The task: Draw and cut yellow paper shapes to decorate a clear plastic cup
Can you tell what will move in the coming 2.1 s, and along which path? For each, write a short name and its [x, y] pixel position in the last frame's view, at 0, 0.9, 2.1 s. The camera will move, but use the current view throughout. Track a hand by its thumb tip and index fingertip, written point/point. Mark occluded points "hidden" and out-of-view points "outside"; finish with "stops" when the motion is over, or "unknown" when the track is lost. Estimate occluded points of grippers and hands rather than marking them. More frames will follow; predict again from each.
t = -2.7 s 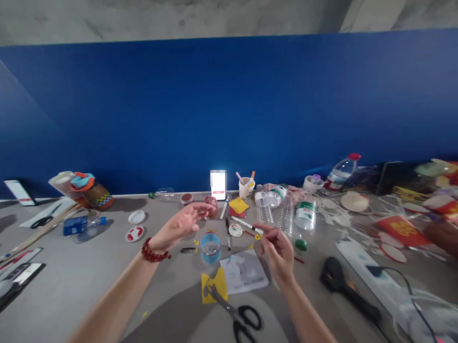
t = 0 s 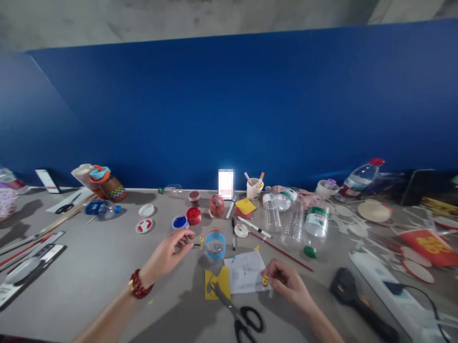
small yellow smiley paper cutout: [265, 280] [288, 274] [290, 278]
left hand: [192, 246]/[195, 239] [251, 302]/[259, 285] [253, 289]/[260, 277]
right hand: [267, 277]/[271, 281] [291, 272]/[297, 274] [292, 275]/[298, 278]

